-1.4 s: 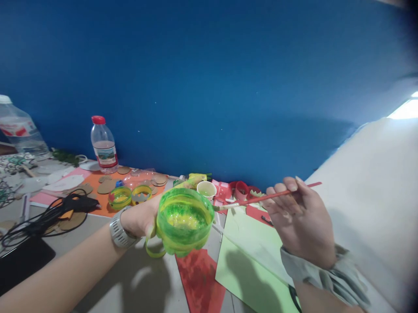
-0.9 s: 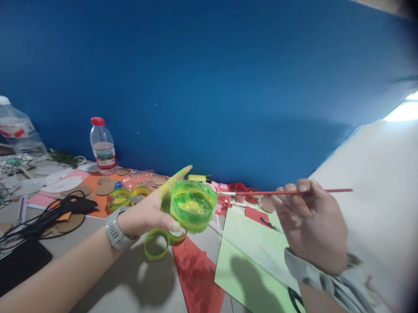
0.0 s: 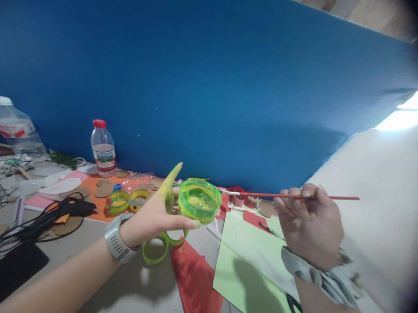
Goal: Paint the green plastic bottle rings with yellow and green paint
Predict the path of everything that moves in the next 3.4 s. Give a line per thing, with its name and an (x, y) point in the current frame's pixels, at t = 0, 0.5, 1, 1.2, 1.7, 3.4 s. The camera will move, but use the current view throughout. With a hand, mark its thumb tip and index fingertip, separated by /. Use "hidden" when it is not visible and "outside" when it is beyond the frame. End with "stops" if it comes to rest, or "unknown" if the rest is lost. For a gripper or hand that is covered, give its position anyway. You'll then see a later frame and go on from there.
green painted plastic bottle ring: (200, 201) (199, 197) (196, 194) (196, 194) (191, 187) (184, 186)
red paintbrush: (289, 196) (292, 196) (290, 197) (290, 197) (288, 198) (298, 234)
left hand: (202, 222)/(180, 163) (205, 216)/(173, 161) (205, 209)/(162, 163) (205, 209)/(161, 162) (203, 201)/(161, 159) (194, 194)/(159, 162)
right hand: (312, 185)/(309, 197) (316, 184)/(311, 200) (315, 184)/(310, 200) (315, 185)/(310, 199) (308, 186)/(300, 199) (337, 232)/(306, 236)

